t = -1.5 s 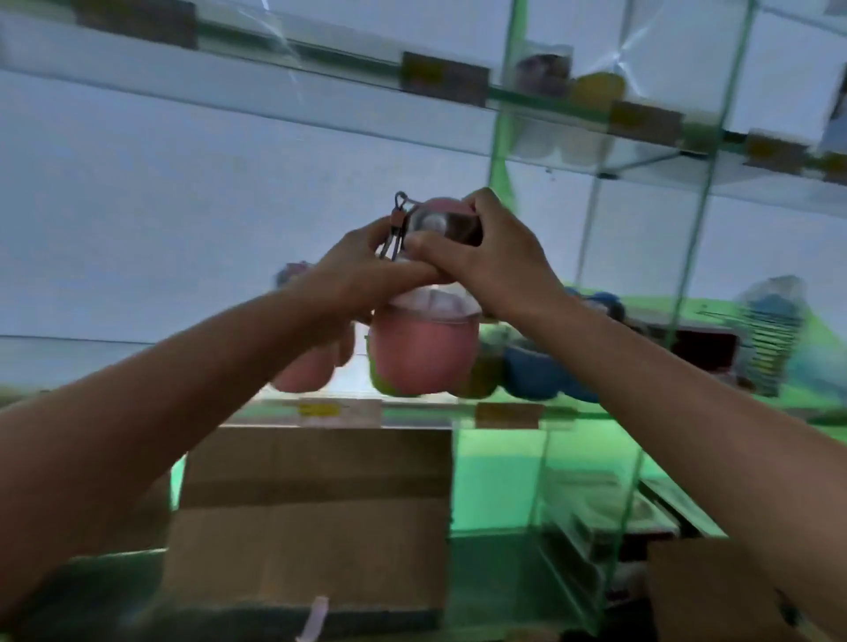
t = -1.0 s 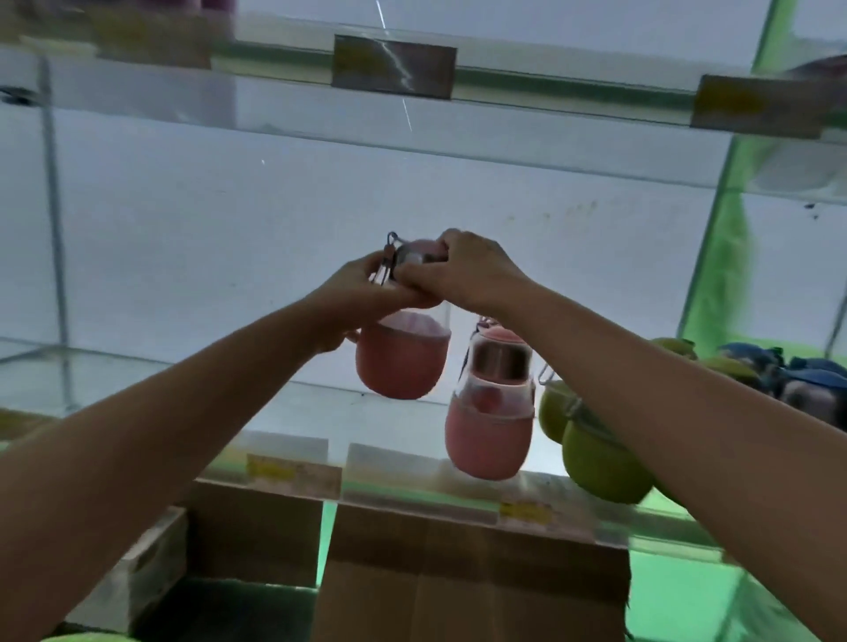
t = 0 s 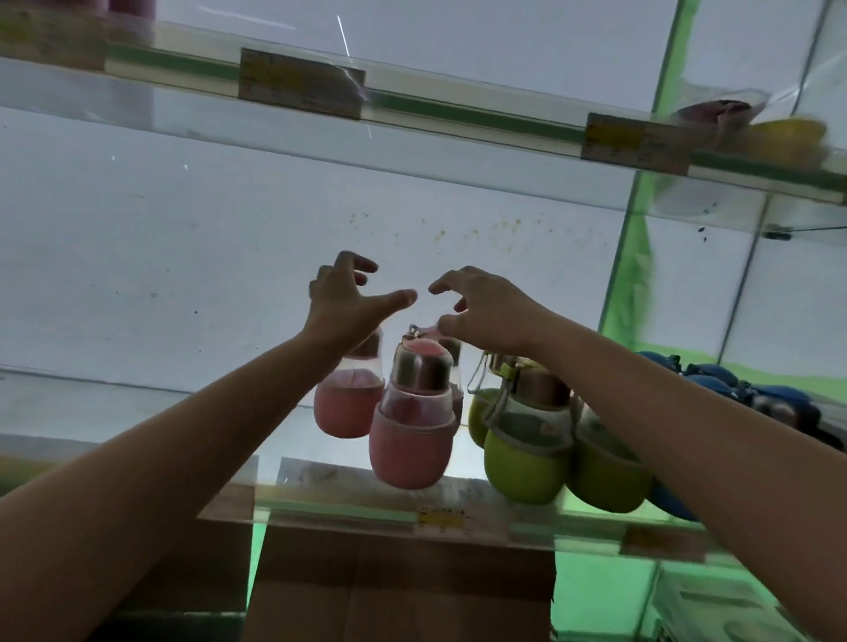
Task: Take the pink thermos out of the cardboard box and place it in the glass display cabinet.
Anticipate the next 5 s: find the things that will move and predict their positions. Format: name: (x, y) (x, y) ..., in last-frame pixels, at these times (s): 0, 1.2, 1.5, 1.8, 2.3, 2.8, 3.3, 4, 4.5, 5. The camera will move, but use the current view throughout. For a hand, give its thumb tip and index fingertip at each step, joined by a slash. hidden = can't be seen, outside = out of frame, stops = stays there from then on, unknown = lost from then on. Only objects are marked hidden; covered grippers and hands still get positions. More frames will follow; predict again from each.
pink thermos with steel cap: hidden outside outside outside outside outside (518, 451) (322, 378) (325, 390) (330, 404)
left hand: (416, 292)/(377, 267) outside outside outside outside outside (588, 471)/(502, 376) (352, 379)/(326, 350) (356, 400)/(330, 373) (362, 413)/(324, 370)
right hand: (428, 320)/(423, 283) outside outside outside outside outside (508, 410)/(512, 373) (304, 345)/(338, 313) (314, 369)/(345, 322) (359, 372)/(388, 317)

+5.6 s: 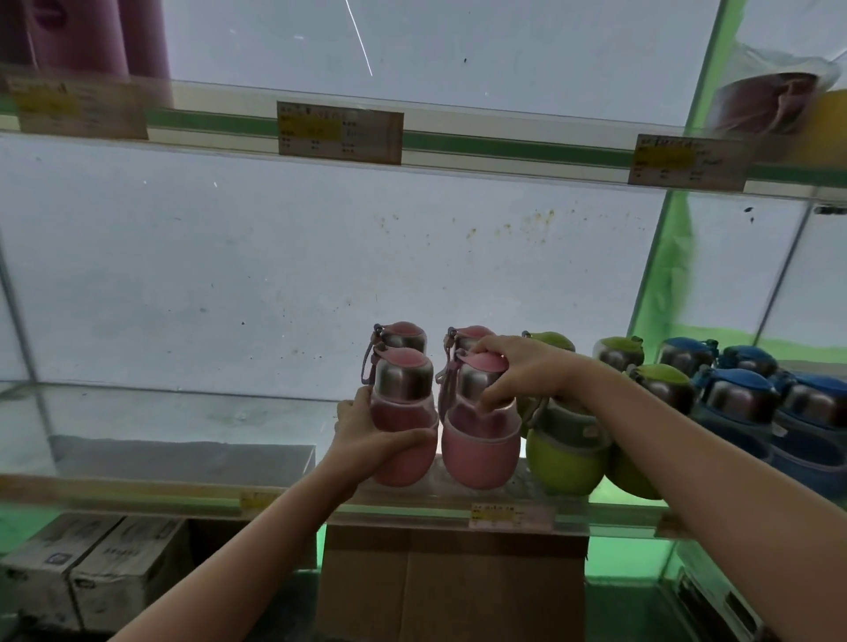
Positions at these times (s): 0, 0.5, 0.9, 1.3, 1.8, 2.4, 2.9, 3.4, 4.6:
pink thermos with steel cap: (470, 344) (470, 344) (470, 344) (465, 356) (458, 374) (458, 374) (458, 374) (469, 354) (464, 349)
left hand: (439, 439)/(397, 391) (435, 438)/(381, 388) (426, 443)/(367, 383) (422, 444)/(360, 372) (426, 447)/(376, 381) (424, 451)/(387, 393) (431, 448)/(396, 396) (424, 435)/(375, 382) (432, 409)/(390, 360)
right hand: (477, 410)/(463, 366) (477, 406)/(463, 353) (479, 407)/(461, 356) (446, 348)/(444, 331) (401, 349)/(390, 322) (389, 349)/(408, 338) (403, 341)/(411, 310) (462, 356)/(461, 329) (483, 406)/(468, 368)

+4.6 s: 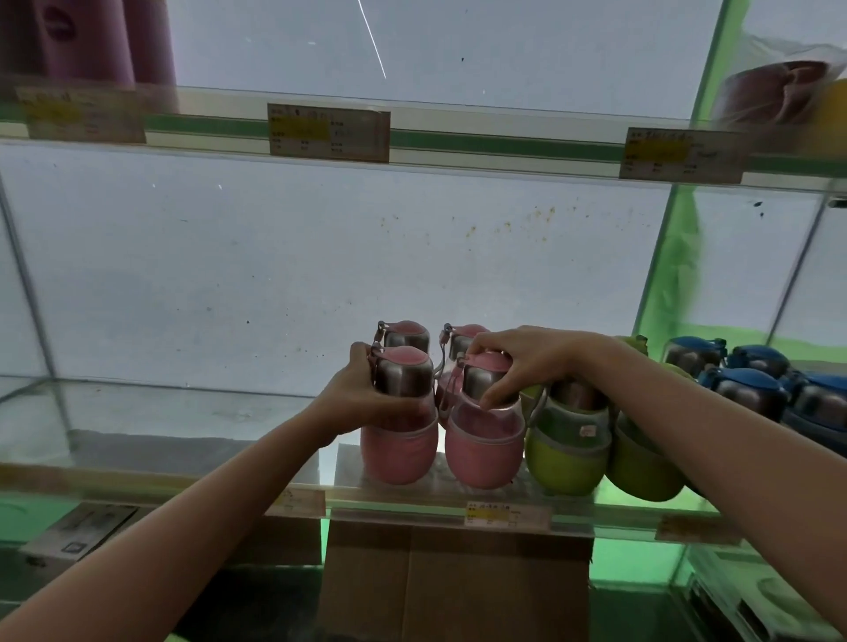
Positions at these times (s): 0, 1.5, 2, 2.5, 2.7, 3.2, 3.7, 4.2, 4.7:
pink thermos with steel cap: (486, 421) (588, 408) stops
left hand: (427, 406)/(387, 358) (608, 382)/(570, 334) (658, 379)/(623, 353) (642, 383)/(624, 371) (638, 383)/(622, 373) (638, 383)/(622, 373) (638, 383)/(622, 373) (671, 354)/(653, 340) (702, 373)/(681, 369)
right hand: (478, 404)/(465, 366) (637, 354)/(636, 329) (595, 354)/(620, 349) (598, 360)/(597, 341) (619, 363)/(597, 324) (614, 367)/(587, 335) (641, 351)/(612, 320) (707, 336)/(701, 320) (669, 352)/(683, 344)

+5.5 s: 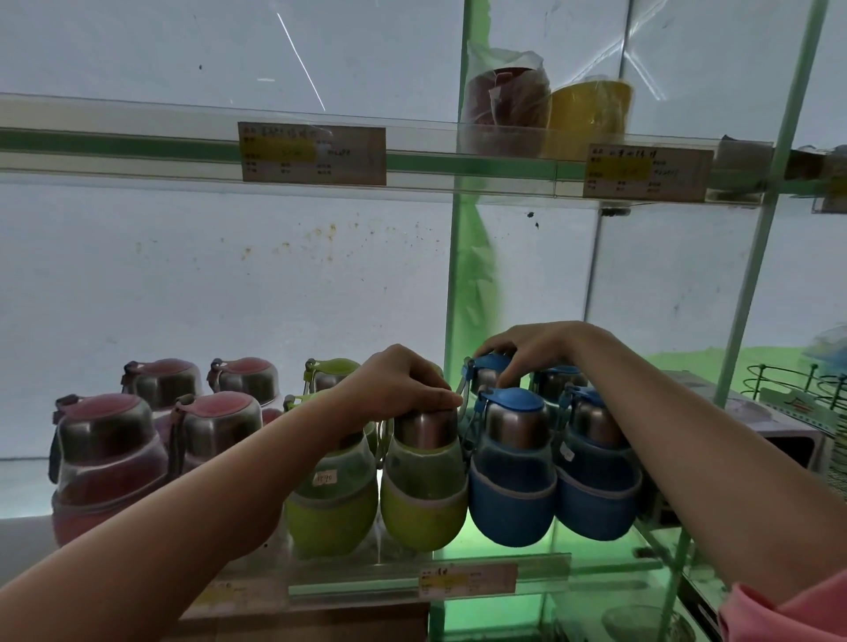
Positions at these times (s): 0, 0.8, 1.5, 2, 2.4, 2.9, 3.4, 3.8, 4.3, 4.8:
left hand: (460, 394)/(451, 394) (464, 396)/(456, 391) (519, 421)/(506, 381) (514, 431)/(506, 380) (539, 548)/(518, 462) (531, 528)/(495, 458) (501, 544)/(489, 462) (519, 435)/(490, 378) (511, 420)/(500, 389) (335, 409)/(343, 368)
right hand: (494, 389)/(473, 361) (578, 424)/(568, 383) (584, 428)/(563, 393) (523, 428)/(507, 376) (503, 430)/(488, 395) (497, 435)/(495, 400) (498, 427)/(486, 392) (591, 434)/(567, 385) (588, 437)/(563, 388) (424, 427)/(425, 364)

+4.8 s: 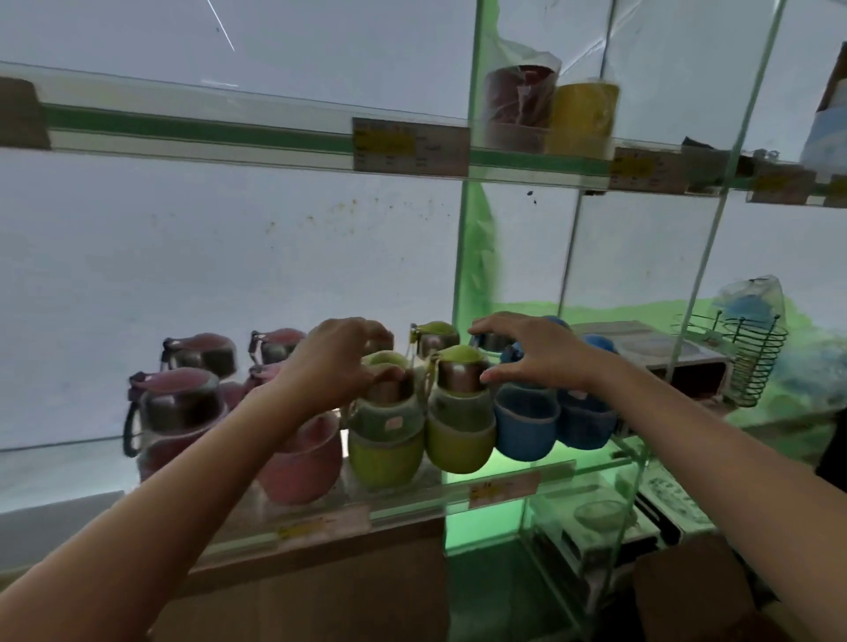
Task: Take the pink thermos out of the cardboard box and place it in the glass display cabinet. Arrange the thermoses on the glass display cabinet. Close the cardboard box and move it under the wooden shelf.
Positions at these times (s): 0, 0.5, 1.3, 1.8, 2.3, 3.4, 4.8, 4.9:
pink thermos with steel cap: (181, 430) (181, 430) (190, 449) (187, 450) (197, 468) hidden hidden hidden
cardboard box with white side flaps: (701, 602) (701, 602) (701, 602) (701, 602) (701, 602) (701, 602) outside outside
left hand: (403, 366)/(398, 332) (310, 401)/(312, 342) (214, 474)/(125, 422) (231, 464)/(130, 422) (442, 493)/(406, 422) (830, 615)/(806, 579) outside outside
right hand: (474, 375)/(463, 325) (437, 395)/(444, 331) (369, 468)/(415, 416) (455, 448)/(481, 421) (523, 464)/(532, 404) outside outside outside

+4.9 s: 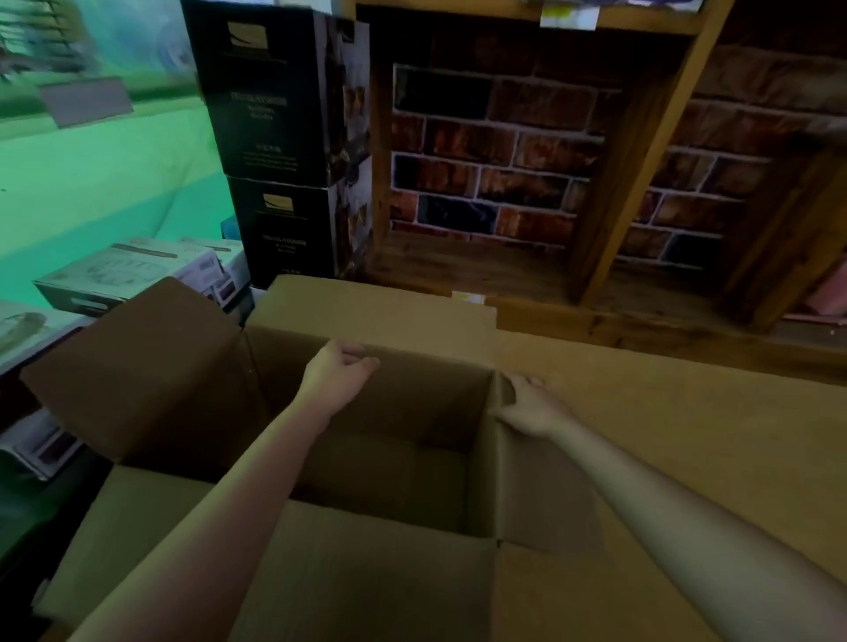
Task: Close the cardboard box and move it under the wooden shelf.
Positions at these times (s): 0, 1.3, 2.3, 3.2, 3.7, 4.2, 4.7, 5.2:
cardboard box with white side flaps: (357, 457) (332, 442) (332, 453) (336, 447) (337, 442) (337, 458) (337, 465) (343, 457)
left hand: (375, 355)/(362, 347) (383, 372)/(387, 372) (143, 357)/(85, 340) (423, 395)/(356, 370) (439, 438)/(373, 385) (370, 393)/(356, 410) (329, 425)/(342, 398) (247, 399)/(262, 380)
right hand: (484, 407)/(502, 373) (448, 433)/(450, 448) (280, 399)/(274, 378) (435, 383)/(456, 341) (459, 329)/(519, 302) (440, 364)/(457, 393) (369, 456)/(361, 421) outside/(197, 601)

